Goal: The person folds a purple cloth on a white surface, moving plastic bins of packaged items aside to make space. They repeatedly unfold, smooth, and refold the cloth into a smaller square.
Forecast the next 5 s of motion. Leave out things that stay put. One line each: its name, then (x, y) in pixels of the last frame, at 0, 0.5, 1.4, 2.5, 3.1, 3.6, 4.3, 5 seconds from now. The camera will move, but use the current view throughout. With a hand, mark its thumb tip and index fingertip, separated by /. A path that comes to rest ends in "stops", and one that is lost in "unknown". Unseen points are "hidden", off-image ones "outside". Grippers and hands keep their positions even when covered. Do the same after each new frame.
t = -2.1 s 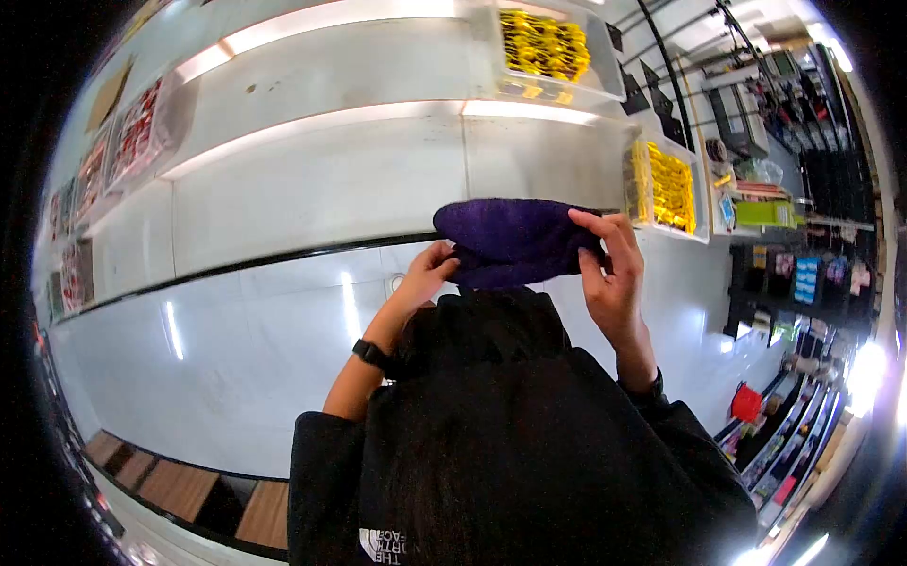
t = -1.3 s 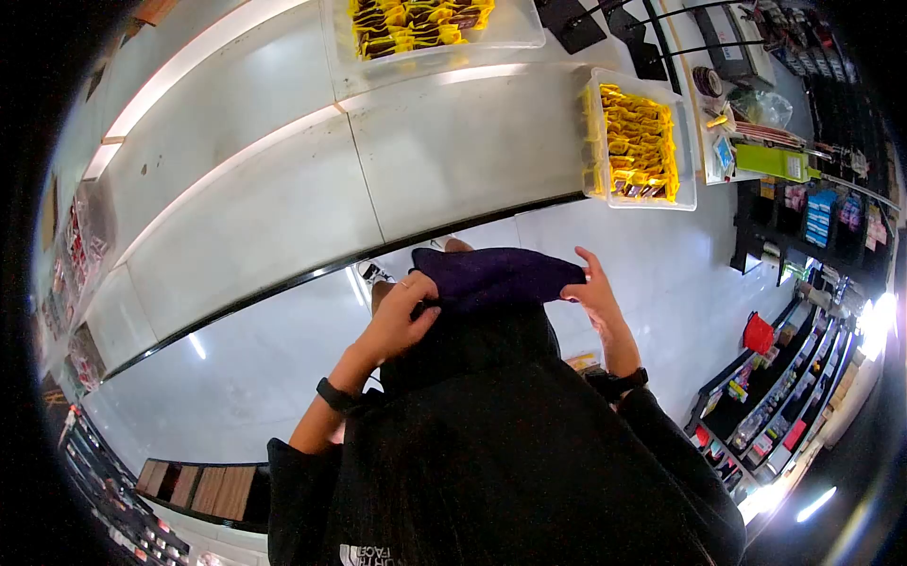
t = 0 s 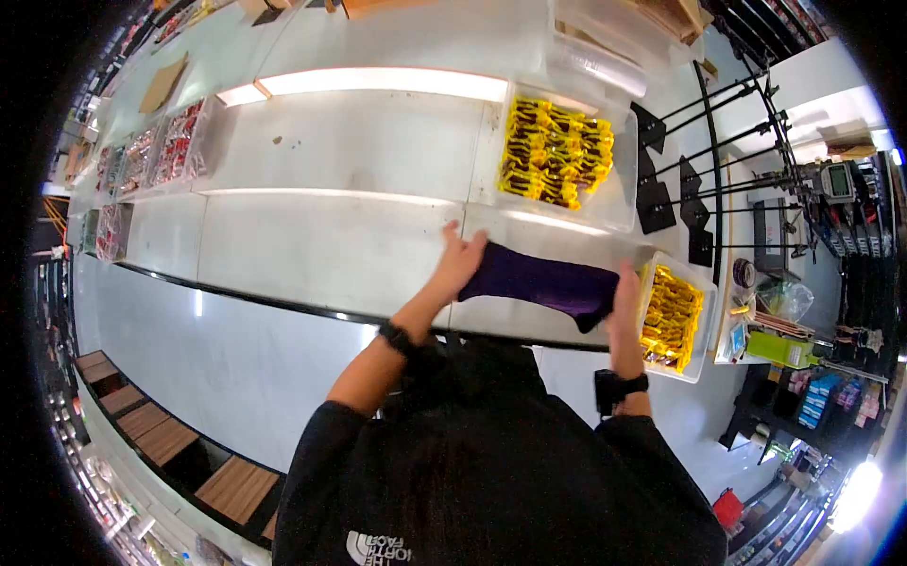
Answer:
purple cloth: (540, 282) (570, 241) (265, 225) (369, 268) (593, 225) (577, 182) (579, 174) (582, 176)
clear bin of yellow and brown packets: (560, 156) (567, 159) (265, 148) (255, 144) stops
left hand: (497, 223)/(473, 220) (520, 197)/(525, 203) (213, 207)/(223, 207) (333, 272)/(334, 256) (551, 240)/(568, 221) (564, 197)/(568, 177) stops
right hand: (637, 260)/(622, 261) (615, 228)/(613, 226) (304, 179)/(314, 184) (440, 263)/(449, 232) (621, 208)/(632, 198) (571, 149)/(593, 136) (564, 147)/(563, 127) (583, 150)/(583, 134)

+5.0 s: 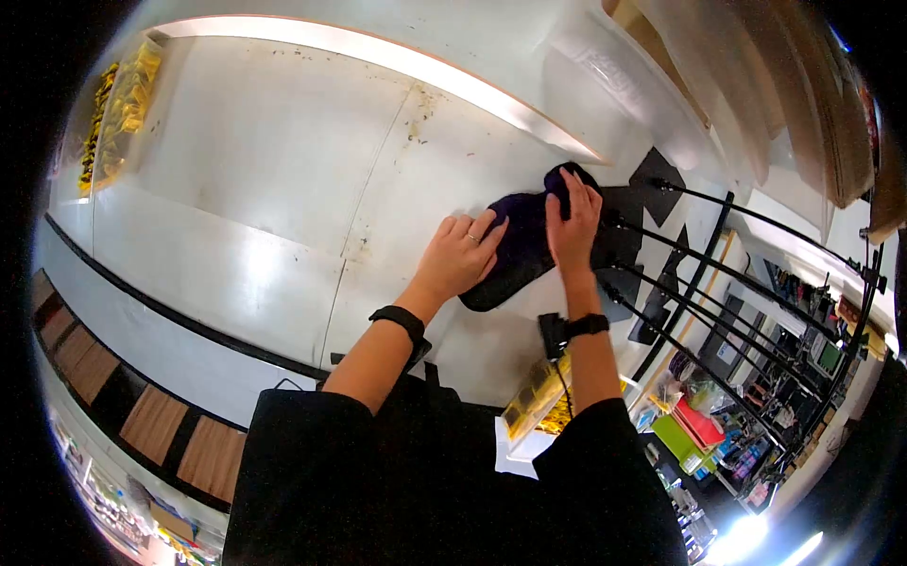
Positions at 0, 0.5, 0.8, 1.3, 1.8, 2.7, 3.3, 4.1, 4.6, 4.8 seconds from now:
purple cloth: (527, 236) (530, 232) (524, 230) (520, 226) (432, 178) (449, 166) (468, 154) (531, 200) (388, 137) (353, 124)
left hand: (493, 253)/(505, 223) (490, 250)/(504, 221) (491, 251)/(506, 222) (488, 256)/(503, 233) (409, 252)/(408, 214) (438, 214)/(443, 188) (475, 204)/(472, 199) (509, 242)/(518, 229) (374, 183)/(374, 145) (338, 170)/(334, 130)
right hand: (548, 191)/(561, 167) (517, 181)/(525, 144) (545, 205)/(578, 174) (540, 188)/(560, 158) (408, 126)/(398, 85) (467, 143)/(444, 106) (480, 141)/(448, 108) (531, 180)/(519, 138) (363, 95)/(342, 59) (329, 84)/(310, 49)

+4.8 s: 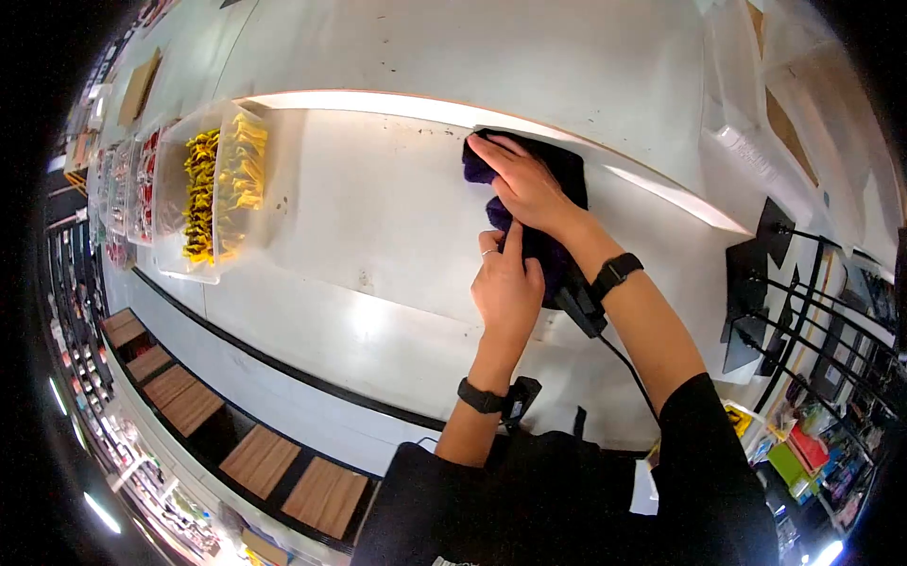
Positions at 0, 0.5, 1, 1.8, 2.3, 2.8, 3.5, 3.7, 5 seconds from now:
purple cloth: (533, 212) (416, 189) (399, 358) (448, 467) (611, 381) (513, 334) (538, 429) (655, 412) (456, 370)
left hand: (526, 259)/(514, 218) (418, 242)/(405, 207) (381, 427)/(368, 398) (424, 504)/(437, 495) (582, 407)/(594, 378) (476, 374)/(463, 340) (515, 457)/(528, 438) (613, 442)/(639, 428) (437, 418)/(417, 390)
right hand: (496, 170)/(466, 133) (382, 146)/(357, 120) (366, 337)/(347, 332) (496, 439)/(499, 412) (655, 343)/(666, 318) (469, 302)/(472, 283) (606, 393)/(606, 374) (708, 403)/(712, 388) (424, 347)/(416, 338)

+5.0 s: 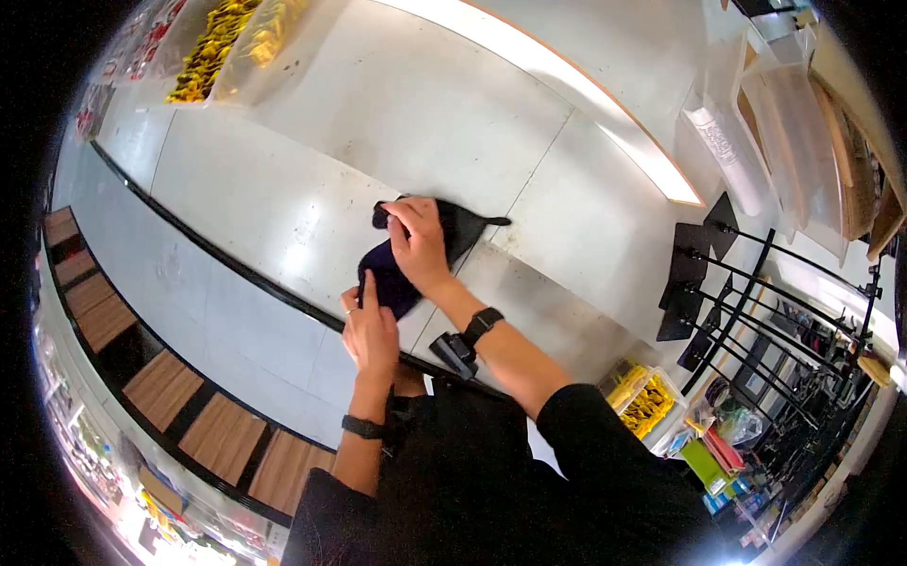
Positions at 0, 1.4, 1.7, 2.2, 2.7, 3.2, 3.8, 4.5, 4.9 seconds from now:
purple cloth: (414, 252) (341, 242) (500, 185) (482, 120) (444, 102) (372, 96) (320, 210) (412, 77) (434, 92)
left hand: (375, 307)/(363, 270) (344, 256)/(337, 233) (474, 196)/(470, 163) (454, 110)/(453, 82) (419, 100)/(416, 72) (363, 158)/(350, 125) (333, 238)/(322, 188) (397, 62)/(392, 42) (416, 82)/(416, 54)
right hand: (393, 216)/(388, 204) (382, 212)/(381, 186) (536, 148)/(547, 134) (503, 59)/(509, 59) (447, 51)/(449, 30) (352, 74)/(332, 63) (385, 143)/(383, 120) (406, 24)/(406, 16) (438, 47)/(434, 35)

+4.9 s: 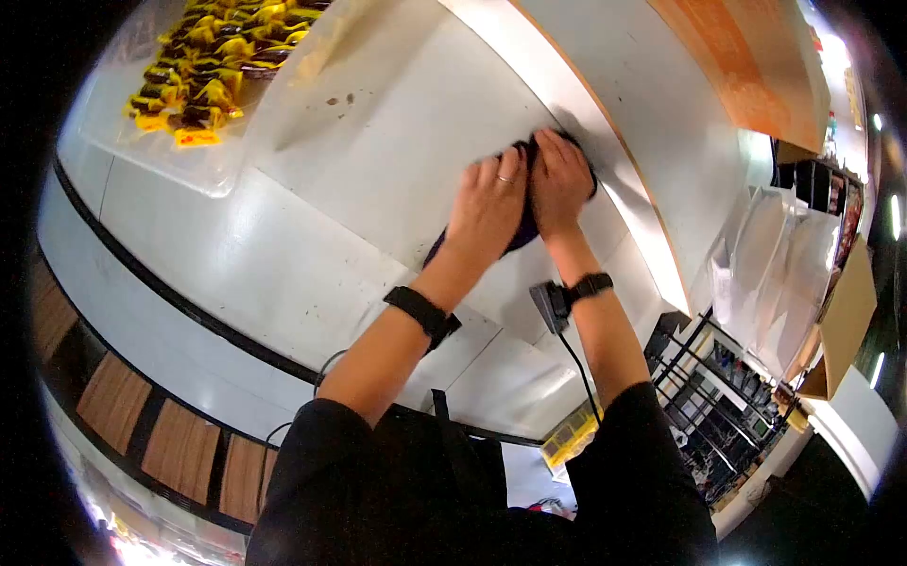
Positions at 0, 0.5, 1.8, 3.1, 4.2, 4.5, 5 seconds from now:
purple cloth: (522, 201) (552, 211) (608, 281) (601, 279) (581, 296) (588, 294) (597, 286)
left hand: (503, 181)/(510, 141) (568, 206)/(577, 178) (615, 261)/(621, 247) (624, 265)/(629, 249) (593, 290)/(601, 274) (613, 259)/(623, 243) (606, 244)/(622, 226)
right hand: (533, 135)/(532, 116) (599, 202)/(602, 185) (640, 261)/(646, 256) (638, 262)/(643, 256) (612, 285)/(614, 284) (632, 255)/(634, 252) (634, 247)/(634, 244)

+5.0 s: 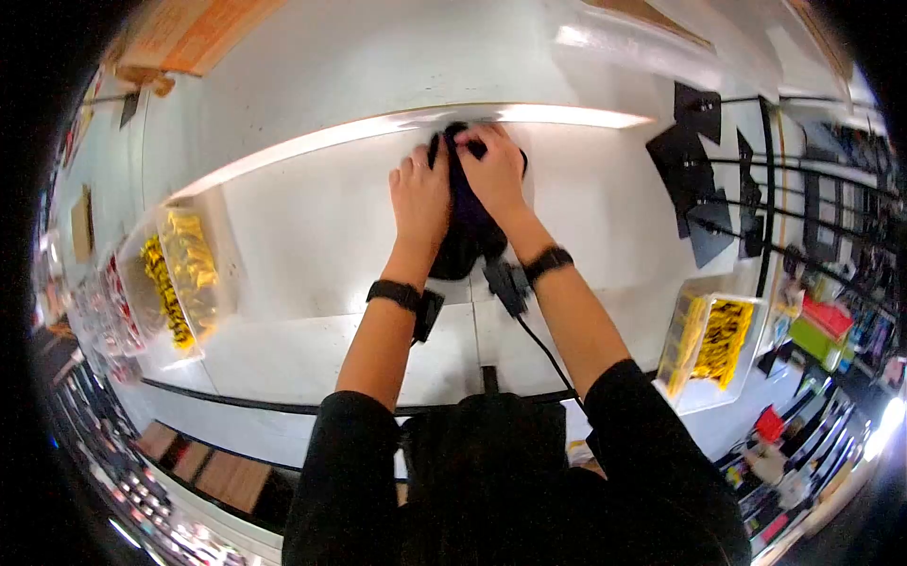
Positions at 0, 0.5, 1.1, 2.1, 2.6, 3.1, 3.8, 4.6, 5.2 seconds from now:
purple cloth: (472, 202) (458, 197) (446, 187) (355, 292) (364, 304) (364, 307) (366, 290) (267, 278) (285, 278)
left hand: (436, 163)/(435, 132) (434, 161)/(435, 131) (450, 157)/(446, 134) (337, 318)/(314, 299) (349, 327)/(326, 301) (352, 327)/(331, 302) (343, 304)/(329, 273) (250, 271)/(233, 255) (283, 292)/(260, 275)
right hand: (457, 137)/(457, 133) (455, 133)/(455, 126) (470, 146)/(458, 131) (332, 312)/(317, 306) (342, 309)/(328, 306) (341, 304)/(333, 303) (352, 280)/(343, 275) (235, 261)/(235, 261) (261, 284)/(261, 282)

